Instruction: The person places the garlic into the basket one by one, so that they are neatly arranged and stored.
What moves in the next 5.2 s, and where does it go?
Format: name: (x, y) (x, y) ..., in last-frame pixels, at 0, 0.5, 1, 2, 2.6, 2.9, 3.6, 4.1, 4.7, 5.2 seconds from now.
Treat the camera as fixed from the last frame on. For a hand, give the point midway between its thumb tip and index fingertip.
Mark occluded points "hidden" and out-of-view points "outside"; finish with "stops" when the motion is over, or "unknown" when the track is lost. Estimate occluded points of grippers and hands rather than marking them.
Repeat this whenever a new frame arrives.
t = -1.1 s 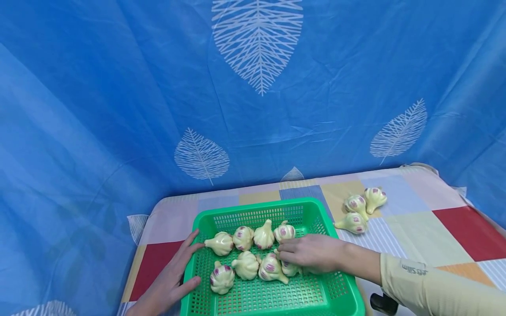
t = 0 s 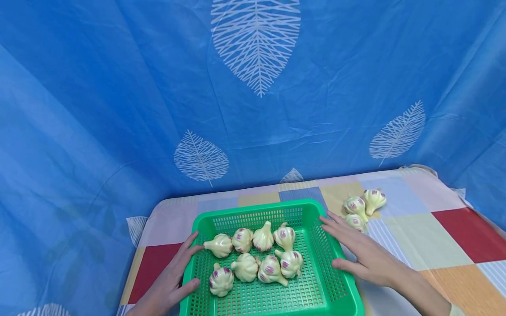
white garlic bulb with purple marks: (374, 200) (374, 200) (374, 200) (374, 200) (373, 200) (376, 199) (364, 196) (319, 215) (268, 257) (238, 294)
right hand: (328, 243) (370, 240) (401, 238) (387, 198) (374, 196) (378, 195) (366, 195) (318, 216) (265, 262) (236, 303)

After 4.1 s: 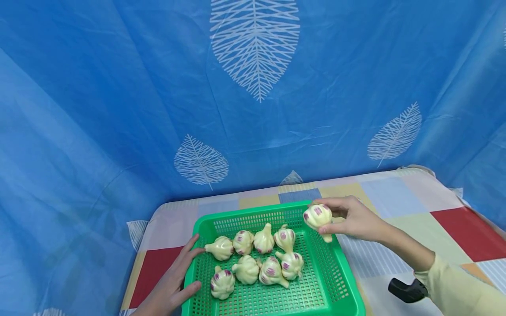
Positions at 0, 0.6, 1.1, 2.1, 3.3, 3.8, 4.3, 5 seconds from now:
white garlic bulb with purple marks: (319, 218) (269, 259) (240, 297) (224, 310) (225, 306) stops
right hand: (317, 218) (266, 265) (238, 305) (223, 313) (293, 260) (330, 244) (375, 239) (377, 209)

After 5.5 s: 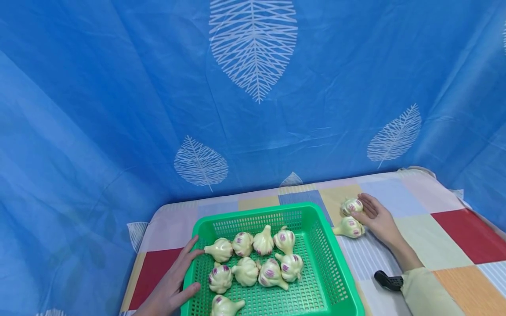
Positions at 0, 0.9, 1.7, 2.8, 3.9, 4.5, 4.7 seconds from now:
white garlic bulb with purple marks: (352, 207) (353, 208) (356, 196) (287, 254) (256, 308) (253, 308) (250, 304)
right hand: (361, 203) (353, 204) (355, 195) (287, 260) (258, 315) (253, 314) (250, 305)

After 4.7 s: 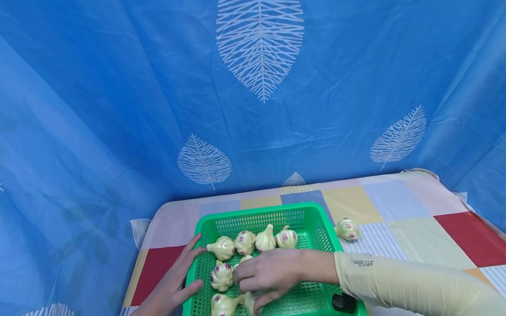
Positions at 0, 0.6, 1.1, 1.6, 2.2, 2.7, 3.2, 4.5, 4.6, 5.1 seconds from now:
white garlic bulb with purple marks: (346, 229) (346, 229) (346, 229) (346, 229) (346, 229) (346, 229) (347, 229) (350, 210) (344, 212) (314, 229)
right hand: (252, 303) (266, 251) (310, 230) (348, 225) (368, 241) (352, 229) (347, 227) (350, 211) (344, 212) (312, 229)

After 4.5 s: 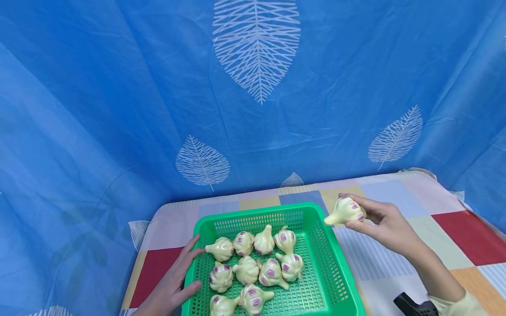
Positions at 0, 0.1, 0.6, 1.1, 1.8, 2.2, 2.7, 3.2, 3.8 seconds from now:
white garlic bulb with purple marks: (347, 211) (342, 213) (312, 229) (285, 256) (277, 302) (274, 304) (278, 306) stops
right hand: (347, 211) (342, 212) (310, 230) (281, 259) (277, 305) (275, 306) (274, 303) (270, 297) (272, 266)

